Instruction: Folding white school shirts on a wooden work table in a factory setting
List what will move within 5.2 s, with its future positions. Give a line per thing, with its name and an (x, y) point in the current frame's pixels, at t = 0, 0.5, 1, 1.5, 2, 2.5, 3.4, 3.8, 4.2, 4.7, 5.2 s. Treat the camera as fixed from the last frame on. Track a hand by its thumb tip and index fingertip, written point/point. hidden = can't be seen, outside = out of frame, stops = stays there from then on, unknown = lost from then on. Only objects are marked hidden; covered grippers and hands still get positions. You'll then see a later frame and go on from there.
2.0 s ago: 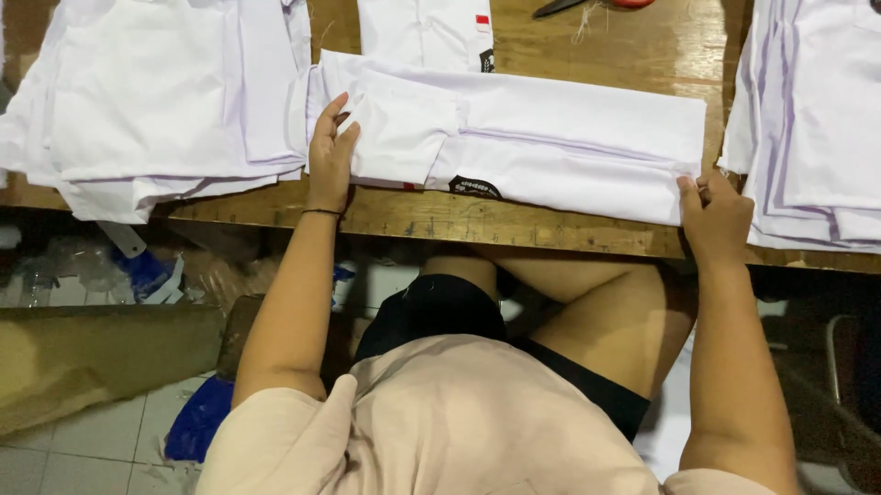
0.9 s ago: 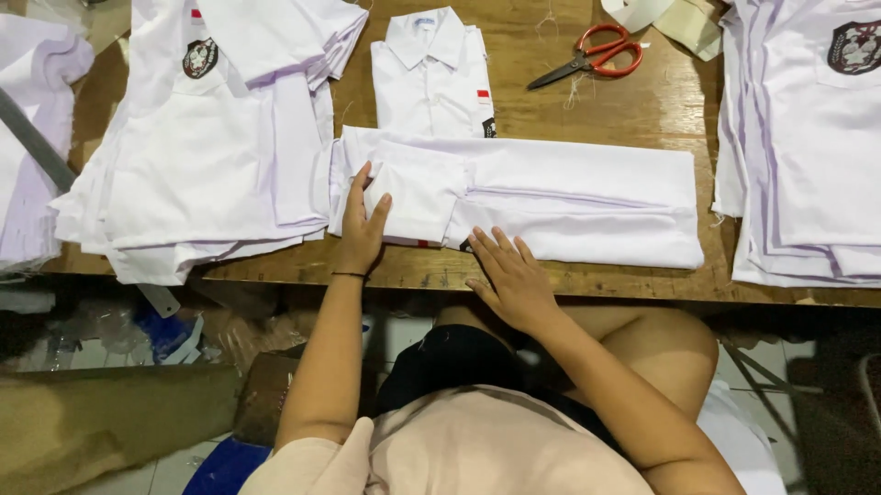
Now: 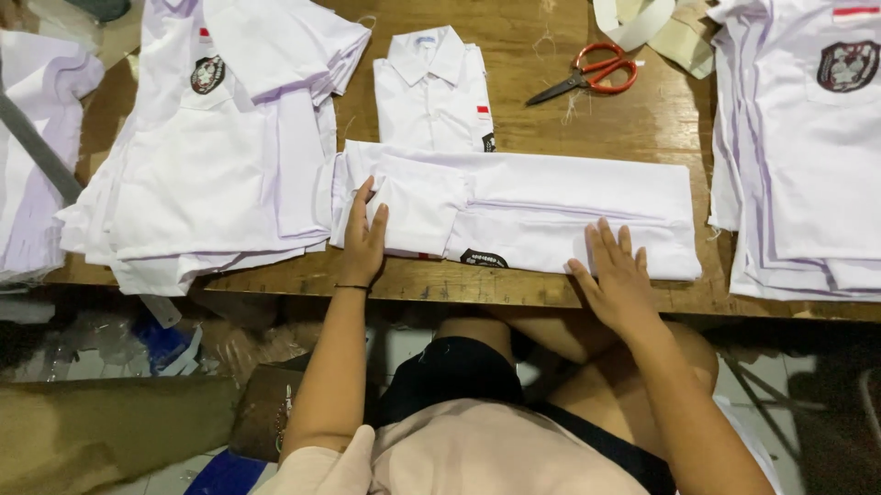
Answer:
left hand: (384, 205)/(370, 179) (382, 208)/(370, 181) (381, 205)/(372, 181) (385, 205)/(371, 181) (377, 207)/(367, 183) (378, 211)/(369, 185) (376, 211)/(370, 187) (366, 208)/(361, 184) (366, 187)/(374, 165) (373, 207)/(359, 175) (385, 220)/(377, 186)
right hand: (569, 261)/(590, 230) (543, 255)/(554, 222) (663, 249)/(684, 219) (625, 243)/(649, 214) (578, 240)/(589, 208) (454, 243)/(465, 238) (597, 146)/(592, 126) (466, 231)/(455, 194) (434, 221)/(433, 193) (459, 193)/(481, 174) (459, 212)/(466, 191)

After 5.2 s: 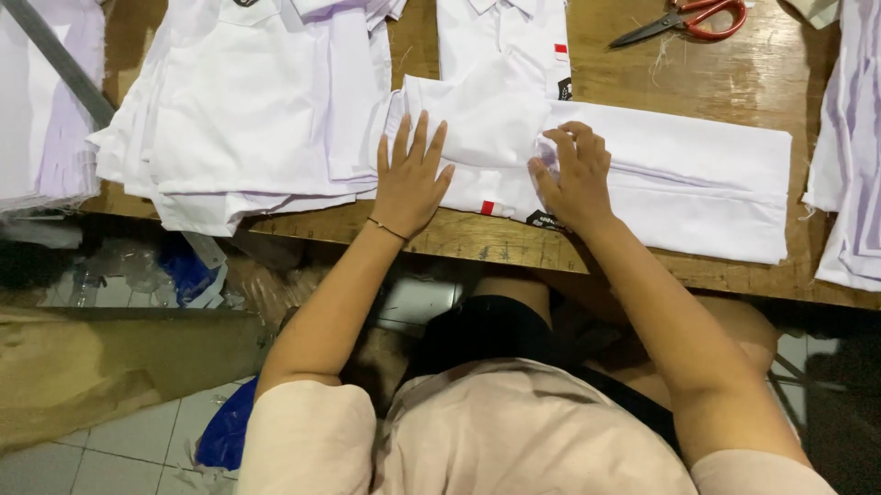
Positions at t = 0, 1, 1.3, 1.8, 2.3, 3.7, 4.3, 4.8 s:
left hand: (451, 166)/(445, 126) (481, 157)/(459, 116) (463, 123)/(454, 81) (458, 113)/(460, 90) (457, 109)/(466, 92) (510, 159)/(507, 122) (534, 142)/(521, 110) (531, 143)/(521, 113)
right hand: (536, 164)/(546, 140) (551, 120)/(558, 103) (525, 136)/(544, 141) (533, 138)/(548, 126) (545, 152)/(541, 144) (612, 172)/(628, 145) (732, 192)/(757, 163) (777, 202)/(810, 178)

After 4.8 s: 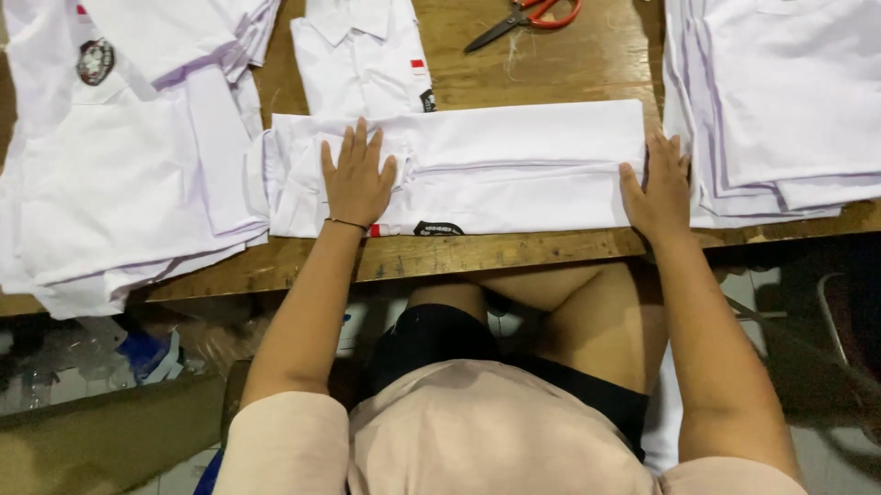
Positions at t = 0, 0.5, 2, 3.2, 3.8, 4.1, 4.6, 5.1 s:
left hand: (391, 160)/(379, 133) (607, 182)/(610, 147) (489, 212)/(475, 177) (487, 217)/(476, 181) (488, 219)/(476, 183) (483, 202)/(493, 163) (479, 190)/(466, 156) (496, 216)/(494, 178)
right hand: (623, 168)/(648, 140) (620, 172)/(644, 141) (591, 202)/(603, 169) (591, 202)/(606, 171) (623, 189)/(657, 149) (492, 183)/(499, 142) (578, 171)/(596, 143) (514, 194)/(524, 161)

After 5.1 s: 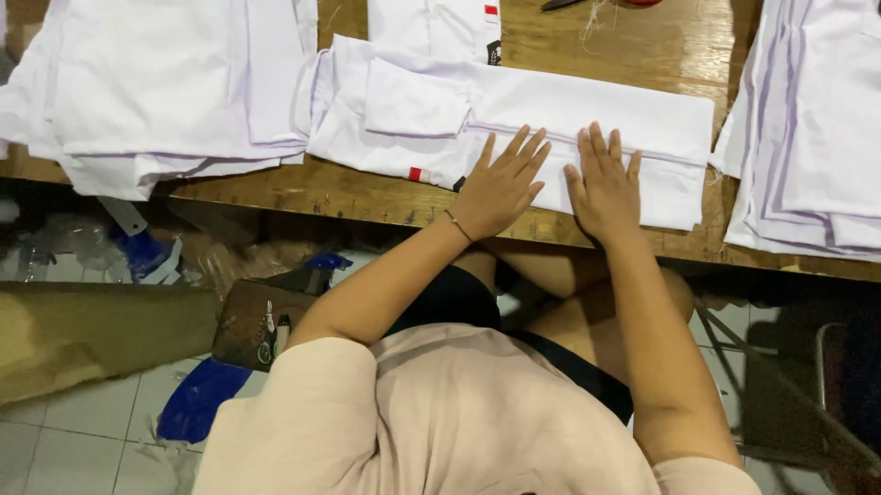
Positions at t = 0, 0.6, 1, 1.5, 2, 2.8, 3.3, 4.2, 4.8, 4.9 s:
left hand: (543, 184)/(551, 144) (392, 173)/(371, 138) (351, 162)/(322, 122) (393, 155)/(380, 111) (418, 163)/(414, 116) (398, 177)/(381, 138) (385, 169)/(357, 138) (603, 194)/(613, 167) (626, 188)/(631, 148) (623, 186)/(630, 146)
right hand: (566, 166)/(583, 135) (570, 167)/(583, 134) (568, 166)/(583, 136) (575, 169)/(586, 137) (581, 165)/(601, 125) (550, 198)/(582, 159) (639, 204)/(672, 175) (703, 147)/(705, 170) (752, 116)/(710, 123) (755, 115)/(700, 117)

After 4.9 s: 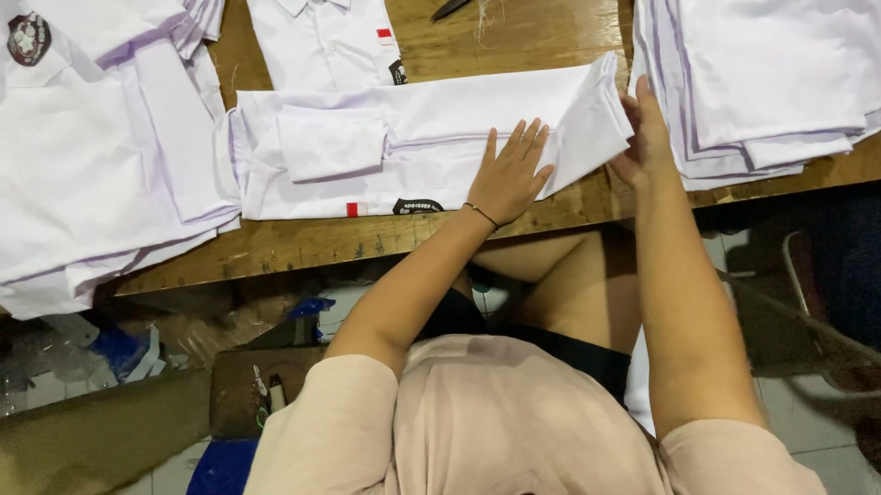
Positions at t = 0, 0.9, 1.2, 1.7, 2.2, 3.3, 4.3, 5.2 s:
white school shirt with black badge and red flag patch: (432, 144) (427, 146) (409, 147) (402, 149) stops
left hand: (550, 168)/(546, 129) (564, 174)/(581, 130) (533, 130)/(551, 107) (541, 113)/(532, 71) (555, 131)/(550, 109) (522, 135)/(523, 111) stops
right hand: (641, 75)/(596, 88) (650, 98)/(599, 80) (579, 103)/(584, 73) (564, 110)/(581, 77) (543, 182)/(554, 145) (551, 174)/(556, 141) (551, 182)/(531, 169) (528, 195)/(514, 178)

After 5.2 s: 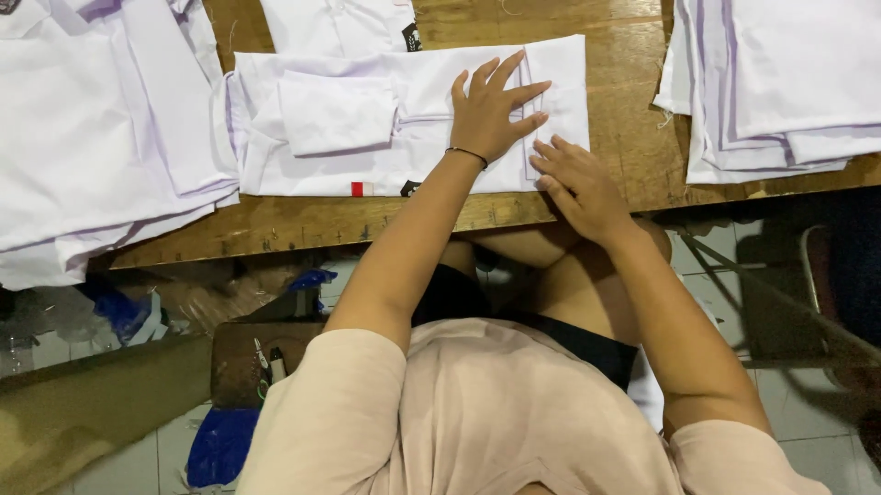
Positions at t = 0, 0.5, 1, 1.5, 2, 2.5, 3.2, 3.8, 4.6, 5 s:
white school shirt with black badge and red flag patch: (410, 121) (409, 121) (410, 120) (409, 121) (409, 120) (405, 123) (416, 127) (443, 129) (389, 117) (394, 122)
left hand: (545, 114)/(549, 87) (544, 113)/(546, 87) (542, 113)/(547, 86) (543, 114)/(546, 88) (543, 113)/(548, 86) (538, 114)/(544, 111) (450, 104)/(457, 75) (511, 74)/(528, 55) (368, 88)/(375, 75) (335, 106)/(338, 94)
right hand: (545, 179)/(531, 159) (528, 182)/(529, 184) (544, 257)/(562, 257) (552, 218)/(544, 205) (564, 223)/(572, 222) (563, 107)/(576, 103) (568, 97)/(587, 89) (577, 54)/(592, 15) (403, 182)/(408, 105) (491, 196)/(474, 164)

